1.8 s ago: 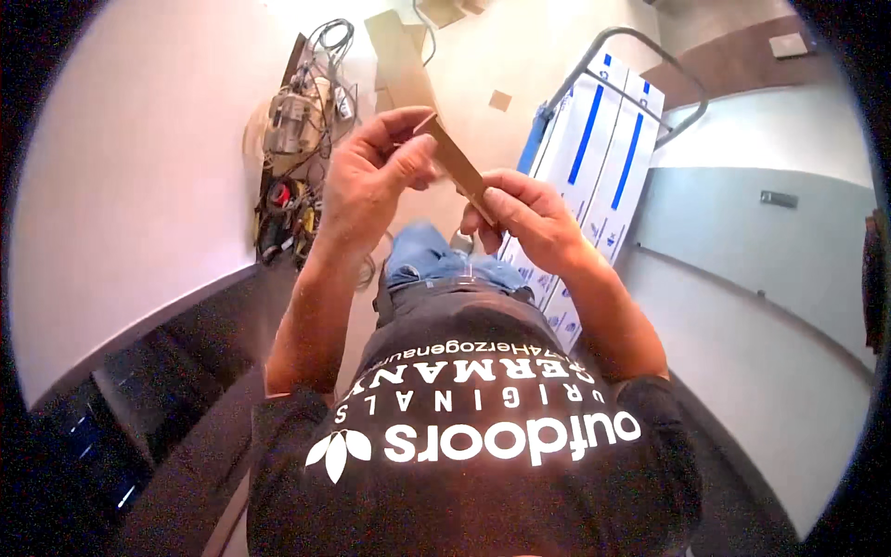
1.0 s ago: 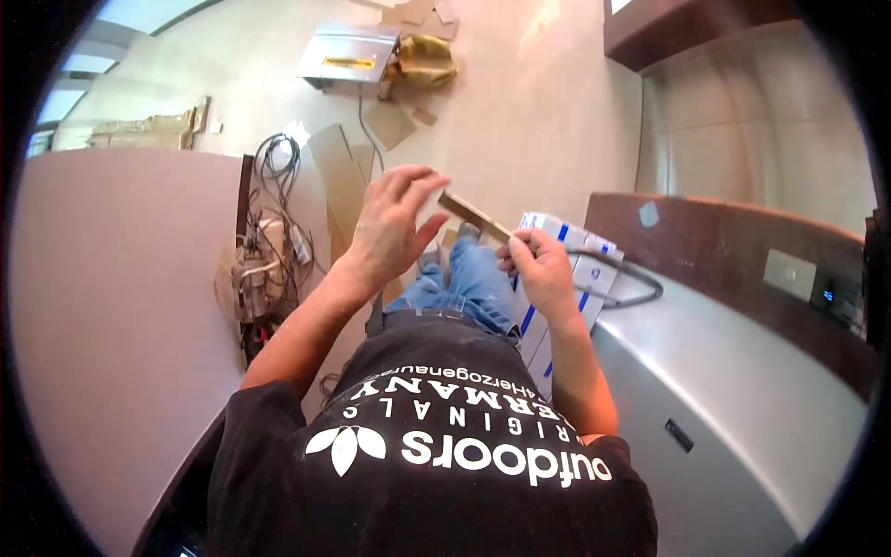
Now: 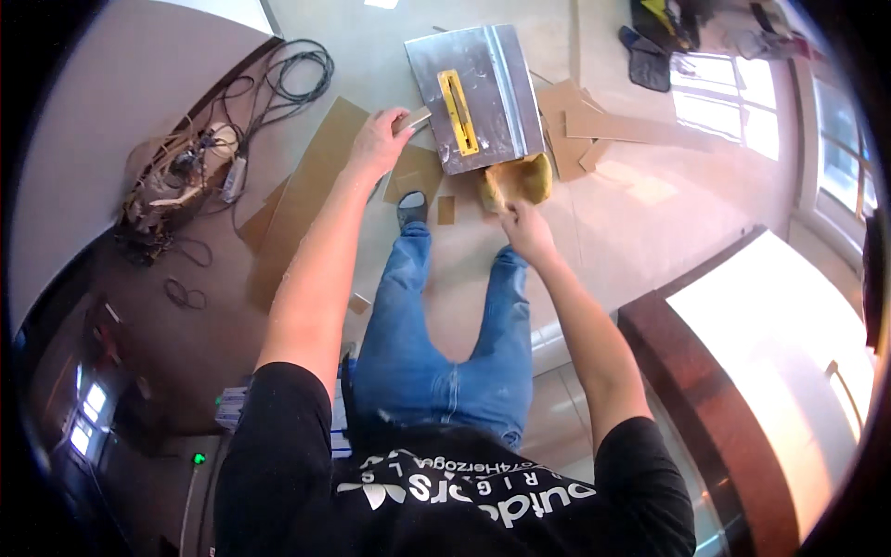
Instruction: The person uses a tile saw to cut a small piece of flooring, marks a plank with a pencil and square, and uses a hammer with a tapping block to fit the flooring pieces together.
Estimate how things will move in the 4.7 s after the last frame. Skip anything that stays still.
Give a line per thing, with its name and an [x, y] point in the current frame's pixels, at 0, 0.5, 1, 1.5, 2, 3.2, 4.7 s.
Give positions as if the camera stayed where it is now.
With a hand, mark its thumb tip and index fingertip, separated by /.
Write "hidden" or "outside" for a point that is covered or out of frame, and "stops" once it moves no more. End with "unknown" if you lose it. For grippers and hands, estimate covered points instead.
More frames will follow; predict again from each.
narrow wood-look flooring strip: [409, 121] [433, 92] [444, 89] [441, 91] [441, 93] [444, 98] [444, 104]
left hand: [409, 127]/[404, 114] [428, 98]/[428, 87] [439, 96]/[440, 87] [435, 98]/[437, 88] [436, 99]/[436, 89] [438, 105]/[439, 96] [446, 115]/[441, 108]
right hand: [506, 216]/[510, 209] [483, 25]/[491, 13] [467, 19]/[486, 27] [502, 69]/[513, 51] [501, 70]/[512, 53] unknown

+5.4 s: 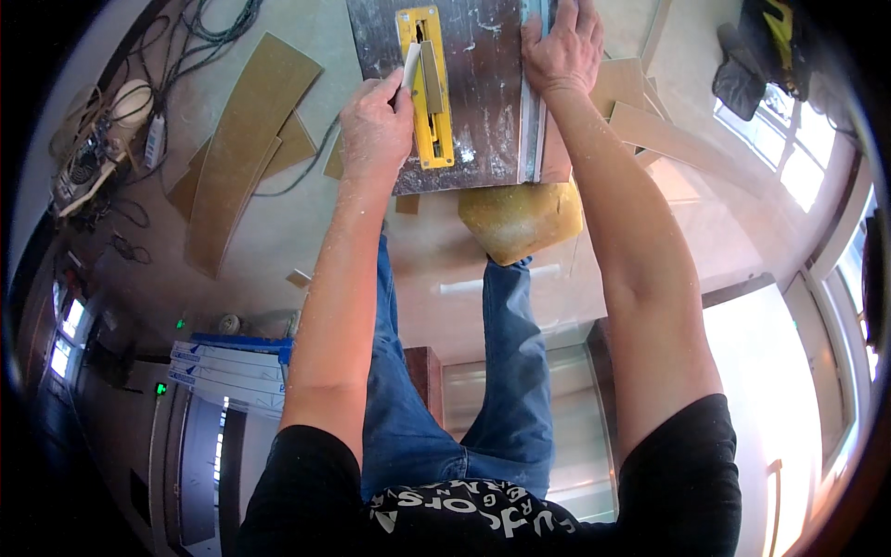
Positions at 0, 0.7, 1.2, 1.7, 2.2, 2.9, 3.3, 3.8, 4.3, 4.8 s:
narrow wood-look flooring strip: [409, 70] [412, 63] [413, 72] [407, 139] [247, 208] [208, 475] [219, 536] [143, 502] [126, 455] [142, 454]
left hand: [406, 90]/[400, 76] [409, 92]/[404, 74] [412, 102]/[408, 82] [400, 160]/[398, 144] [248, 228]/[248, 203] [211, 510]/[204, 500] [222, 539]/[209, 535] [144, 503]/[136, 492] [134, 462]/[134, 456] [158, 457]/[158, 452]

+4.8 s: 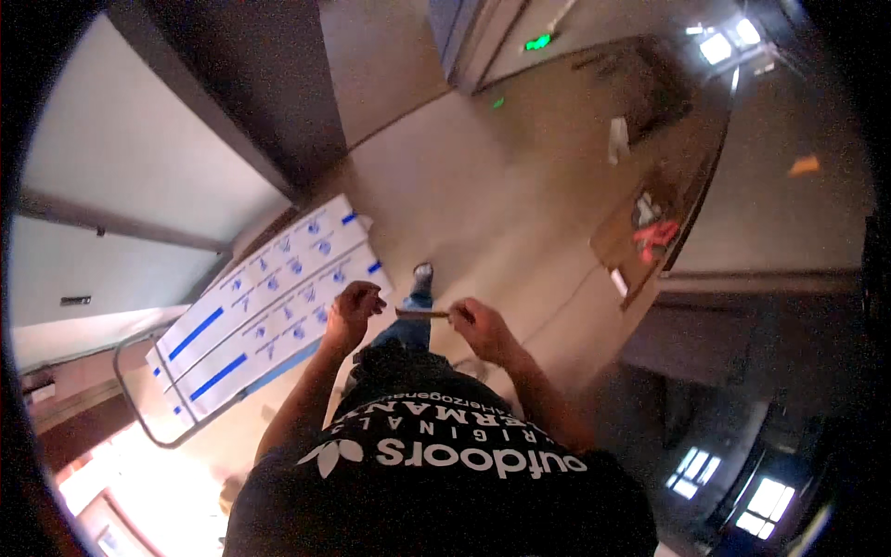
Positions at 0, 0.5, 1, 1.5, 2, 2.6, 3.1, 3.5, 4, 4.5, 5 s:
narrow wood-look flooring strip: [425, 315] [521, 143] [455, 2] outside outside [270, 25] [283, 109] [300, 182] [294, 196] [295, 198] [298, 205]
left hand: [373, 293]/[377, 293] [498, 51]/[499, 48] outside outside outside [271, 26]/[274, 29] [290, 108]/[295, 104] [307, 180]/[306, 179] [300, 191]/[301, 194] [301, 193]/[302, 195] [302, 198]/[303, 200]
right hand: [453, 314]/[452, 312] [540, 138]/[540, 144] outside/[474, 3] outside outside [271, 18]/[272, 21] [295, 8]/[298, 11] [272, 91]/[274, 92] [269, 106]/[269, 108] [279, 190]/[280, 195] [288, 208]/[291, 215]

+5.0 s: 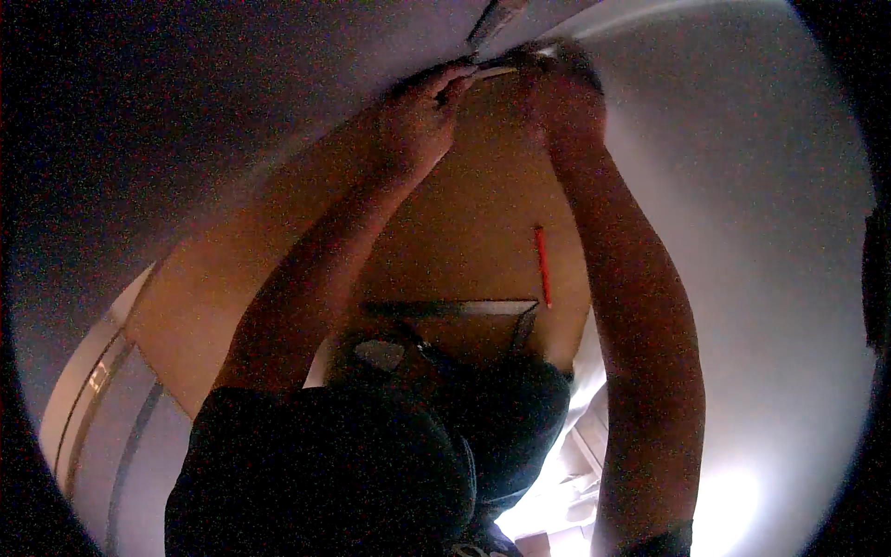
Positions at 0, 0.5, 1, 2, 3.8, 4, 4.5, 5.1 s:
narrow wood-look flooring strip: [493, 71] [485, 58] [475, 58] [496, 66] [502, 66] [502, 66] [470, 74] [469, 77]
left hand: [467, 79]/[466, 73] [458, 64]/[456, 60] [448, 72]/[452, 60] [463, 108]/[481, 75] [485, 109]/[484, 68] [477, 106]/[475, 68] [456, 112]/[459, 74] [450, 111]/[446, 71]
right hand: [534, 87]/[526, 61] [534, 81]/[522, 49] [521, 73]/[510, 40] [531, 85]/[518, 57] [545, 97]/[529, 67] [543, 91]/[527, 63] [495, 100]/[482, 74] [518, 99]/[503, 75]

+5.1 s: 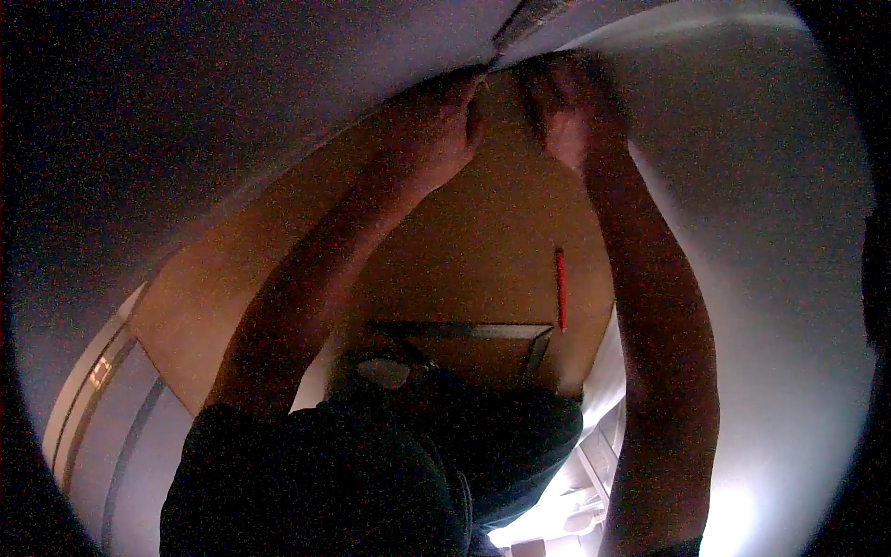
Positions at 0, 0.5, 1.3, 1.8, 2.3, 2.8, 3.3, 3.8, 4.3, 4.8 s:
narrow wood-look flooring strip: [501, 75] [487, 70] [528, 78] hidden hidden hidden hidden hidden hidden hidden
metal try square: [482, 331] [482, 331] [464, 326] [539, 330] [633, 163] [643, 174] [640, 176] [641, 164] [636, 144] [638, 157]
left hand: [481, 111]/[478, 69] [468, 116]/[468, 65] [496, 164]/[501, 123] [521, 151]/[534, 124] [531, 138]/[537, 108] [552, 151]/[560, 116] [550, 160]/[558, 132] [567, 158]/[571, 130] [563, 156]/[569, 126] [563, 169]/[566, 139]
right hand: [550, 101]/[535, 74] [526, 85]/[518, 57] [490, 331]/[497, 301] [527, 352]/[530, 324] [650, 232]/[650, 187] [653, 241]/[651, 184] [649, 227]/[648, 187] [636, 204]/[642, 184] [632, 164]/[644, 150] [633, 175]/[651, 158]

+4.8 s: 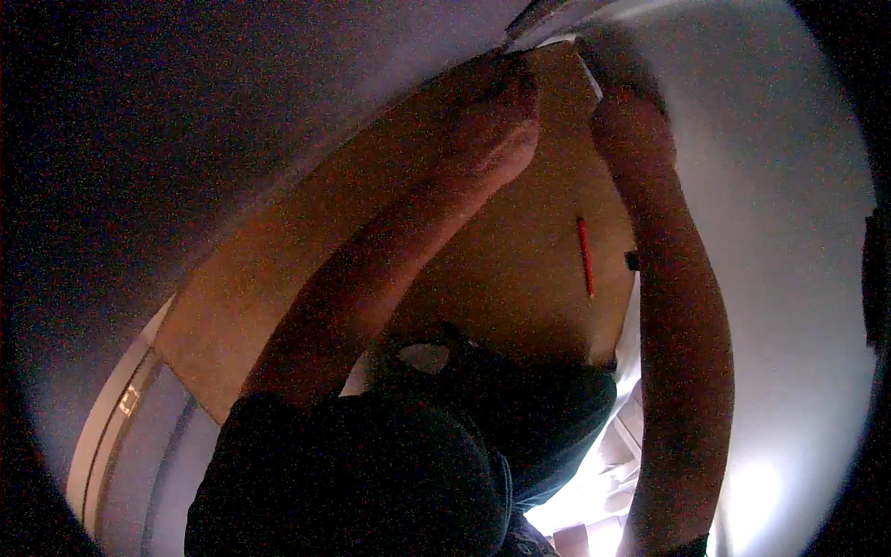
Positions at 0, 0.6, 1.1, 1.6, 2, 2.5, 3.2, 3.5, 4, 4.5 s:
metal try square: [596, 74] [592, 57] [602, 440] hidden hidden hidden hidden hidden hidden hidden
claw hammer: hidden hidden hidden hidden [556, 326] [570, 362] [433, 156] [468, 163] [480, 188] [434, 186]
flat black metal pull bar: hidden hidden [615, 390] [615, 390] [561, 285] [585, 311] [341, 49] [315, 34] [320, 4] [279, 14]
left hand: [526, 105]/[523, 77] [513, 95]/[514, 63] [459, 125]/[481, 96] [355, 115]/[362, 75] [348, 125]/[357, 93] [381, 128]/[390, 101] [414, 105]/[415, 100] [397, 65]/[386, 56] [410, 31]/[406, 7] [386, 45]/[393, 6]
right hand: [600, 96]/[615, 79] [601, 75]/[623, 58] [630, 391]/[643, 369] [570, 374]/[591, 370] [551, 325]/[566, 320] [562, 364]/[578, 351] [404, 172]/[428, 160] [434, 167]/[434, 158] [467, 211]/[470, 200] [413, 205]/[431, 183]

